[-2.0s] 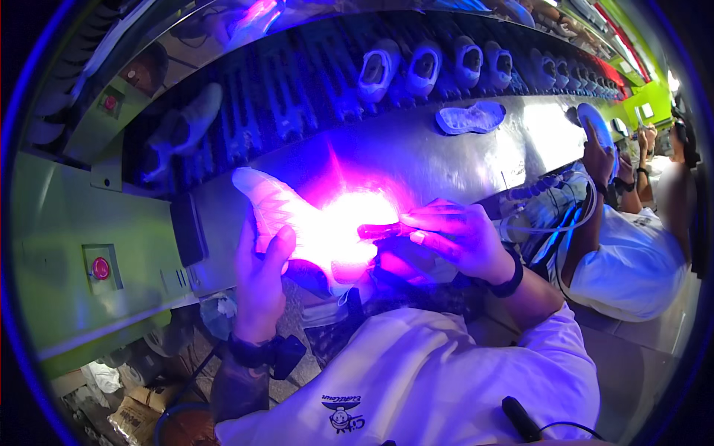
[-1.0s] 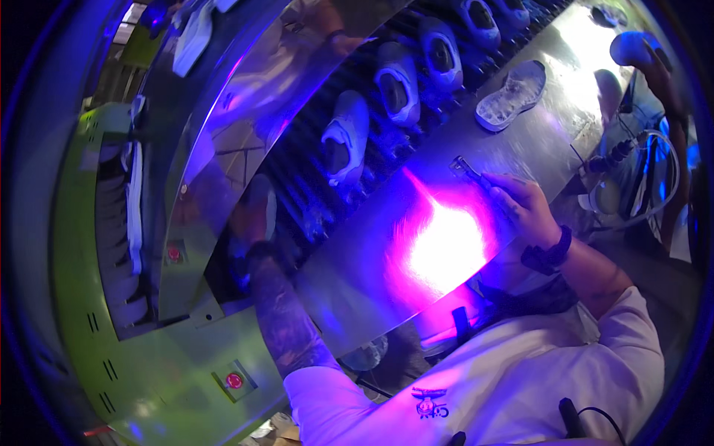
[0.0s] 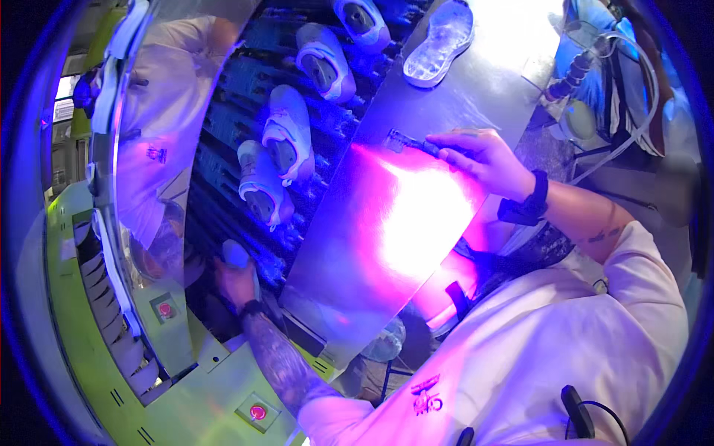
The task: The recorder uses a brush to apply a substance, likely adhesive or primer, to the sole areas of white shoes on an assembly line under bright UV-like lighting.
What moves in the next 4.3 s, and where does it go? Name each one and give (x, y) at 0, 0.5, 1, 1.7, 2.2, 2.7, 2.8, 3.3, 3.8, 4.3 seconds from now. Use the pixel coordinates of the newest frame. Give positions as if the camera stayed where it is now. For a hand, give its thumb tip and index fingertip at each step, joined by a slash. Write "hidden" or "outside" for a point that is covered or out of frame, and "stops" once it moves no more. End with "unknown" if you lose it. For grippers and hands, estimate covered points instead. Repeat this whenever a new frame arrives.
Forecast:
dark-handled glue brush with hose: (424, 146) (408, 244) (405, 255) (450, 288) (451, 294) (465, 309) (464, 310) (437, 290) (419, 257) (394, 307)
white shoe upper on a last: (235, 259) (373, 362) (426, 310) (426, 311) (419, 324) (405, 359) (398, 366) (360, 365) (328, 357) (404, 345)
left hand: (249, 261)/(214, 258) (428, 337)/(362, 331) (479, 335)/(481, 334) (477, 334)/(471, 340) (467, 336)/(456, 341) (462, 325)/(398, 351) (455, 324)/(384, 350) (418, 319)/(333, 328) (375, 301)/(305, 296) (453, 344)/(379, 324)
right hand: (441, 156)/(428, 139) (433, 250)/(410, 242) (418, 260)/(408, 242) (465, 293)/(450, 277) (468, 295)/(450, 283) (488, 321)/(470, 301) (489, 321)/(471, 301) (465, 298)/(443, 293) (435, 268)/(420, 253) (426, 309)/(400, 294)

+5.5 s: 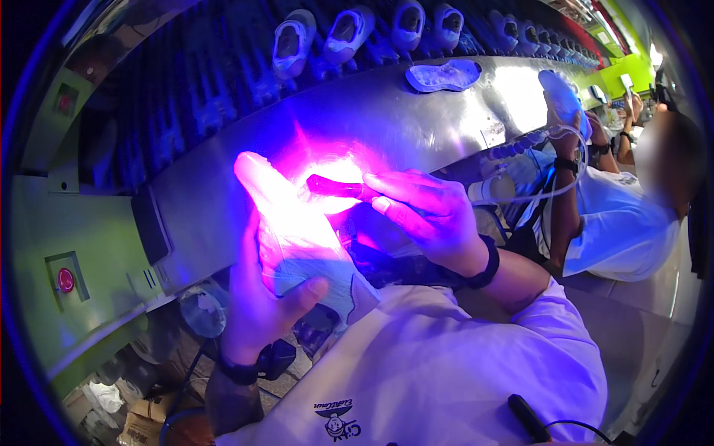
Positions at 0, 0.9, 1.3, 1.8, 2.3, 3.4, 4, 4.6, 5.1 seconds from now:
dark-handled glue brush with hose: (353, 191) (370, 212) (362, 187) (367, 183) (376, 189) (371, 201) (396, 137) (429, 109) (439, 97)
white shoe upper on a last: (301, 245) (272, 219) (286, 219) (304, 233) (322, 233) (274, 229) (228, 129) (250, 59) (273, 50)
left hand: (320, 286)/(262, 208) (251, 222)/(227, 192) (223, 217)/(252, 205) (250, 246)/(293, 245) (294, 263)/(340, 254) (235, 232)/(236, 199) (227, 139)/(199, 114) (254, 75)/(229, 52) (210, 247)/(190, 221)
right hand: (382, 215)/(371, 186) (399, 230)/(385, 205) (400, 196)/(386, 171) (406, 188)/(387, 160) (407, 194)/(392, 173) (406, 209)/(390, 187) (404, 155)/(395, 134) (437, 122)/(433, 108) (374, 84)/(363, 67)

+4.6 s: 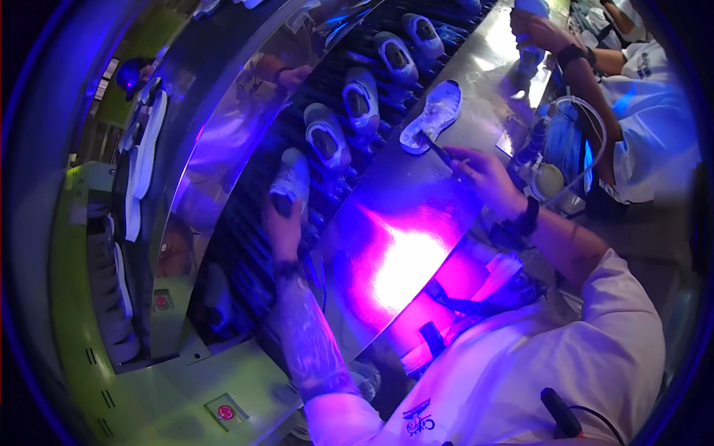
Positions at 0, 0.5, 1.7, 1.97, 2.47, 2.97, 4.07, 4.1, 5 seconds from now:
white shoe upper on a last: (290, 184) (304, 164) stops
left hand: (301, 200)/(271, 192) (333, 336)/(310, 324) (339, 343)/(314, 331) (339, 343)/(314, 330) (335, 342)/(309, 328) (334, 344)/(309, 331) (334, 350)/(310, 337) stops
right hand: (456, 166)/(448, 152) (380, 190)/(365, 175) (314, 225)/(331, 234) (316, 226)/(327, 235) (313, 235)/(332, 244) (313, 240)/(332, 245) (312, 256)/(329, 260) (312, 255)/(329, 260) (314, 277)/(336, 277)

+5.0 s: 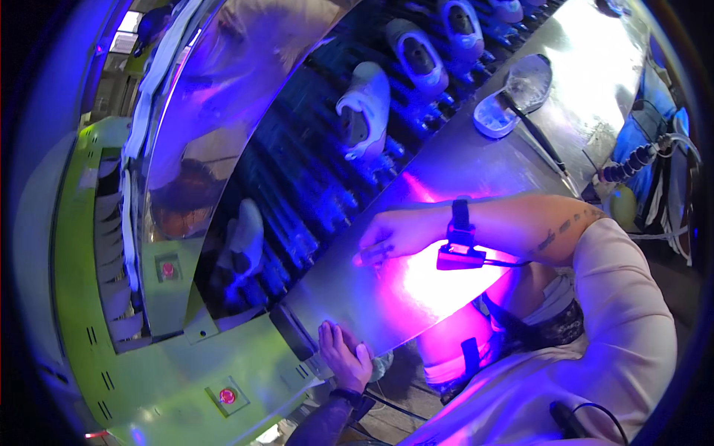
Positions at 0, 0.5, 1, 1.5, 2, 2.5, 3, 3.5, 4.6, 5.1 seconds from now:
right hand: (356, 265)/(383, 267) (366, 263)/(359, 266) (352, 237)/(336, 235) (359, 165)/(330, 211) (347, 183)/(332, 223) (344, 199)/(339, 220) (346, 198)/(336, 221) (347, 192)/(339, 217) (342, 217)/(335, 233) (340, 222)/(335, 238)

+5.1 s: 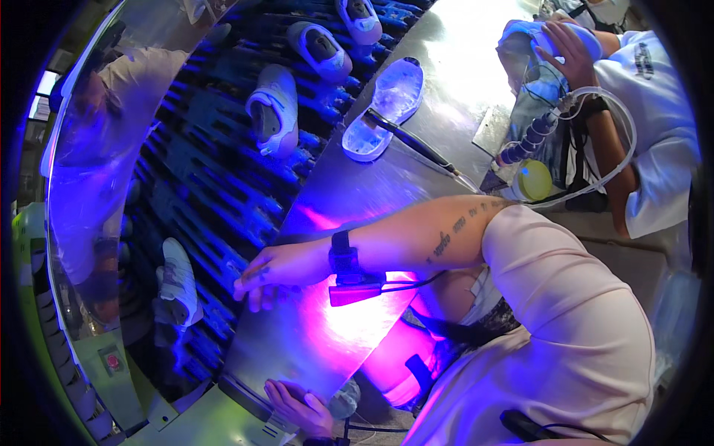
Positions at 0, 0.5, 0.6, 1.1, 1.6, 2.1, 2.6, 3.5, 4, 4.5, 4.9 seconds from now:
left hand: (305, 394)/(275, 383) (307, 393)/(276, 383) (307, 391)/(279, 381) (309, 386)/(280, 377) (309, 389)/(280, 380) (310, 391)/(281, 383) (308, 394)/(279, 386) (307, 387)/(277, 379) (311, 385)/(279, 379) (303, 369)/(273, 365) (304, 371)/(276, 367)
right hand: (236, 287)/(240, 300) (236, 287)/(240, 301) (241, 287)/(243, 300) (252, 291)/(250, 300) (252, 296)/(249, 304) (255, 303)/(252, 310) (256, 313)/(251, 317) (257, 305)/(252, 310) (269, 287)/(259, 291) (305, 257)/(295, 255) (311, 242)/(304, 241)

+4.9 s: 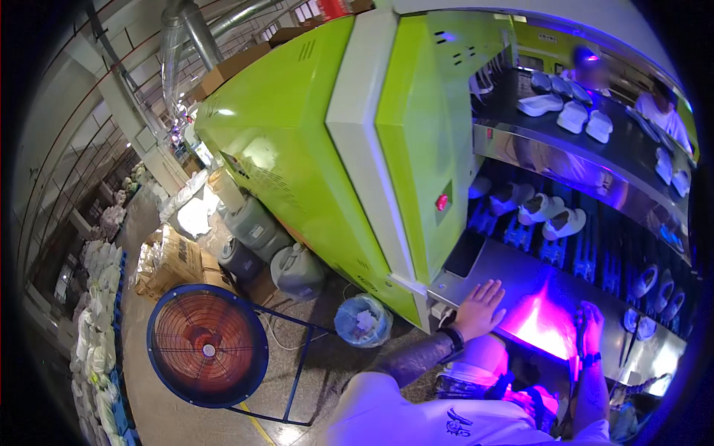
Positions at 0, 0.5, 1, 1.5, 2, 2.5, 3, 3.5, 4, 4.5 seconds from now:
dark-handled glue brush with hose: (631, 342) (640, 347) (648, 351) (643, 353) (629, 354) (629, 352) (625, 354) (568, 362) (571, 339) (578, 333)
white shoe upper on a last: (563, 224) (563, 224) (563, 224) (563, 224) (610, 247) (631, 275) stops
white shoe upper on a last: (540, 209) (540, 209) (540, 209) (540, 209) (540, 209) (554, 240) (566, 276) (558, 333) (561, 335) (566, 332)
left hand: (501, 311)/(500, 289) (509, 315)/(509, 293) (525, 317)/(527, 298) (582, 260)/(579, 246) (599, 246)/(592, 232) (608, 231)/(602, 213) (581, 297)/(592, 257) (575, 363)/(565, 315) (577, 369)/(567, 315) (586, 358)/(577, 316)
right hand: (585, 307)/(581, 303) (587, 314)/(586, 307) (643, 353)/(652, 344) (634, 365)/(641, 360) (628, 358)/(629, 357) (627, 359)/(627, 356) (623, 355)/(626, 347) (574, 374)/(578, 355) (572, 355)/(578, 339) (578, 343)/(581, 328)

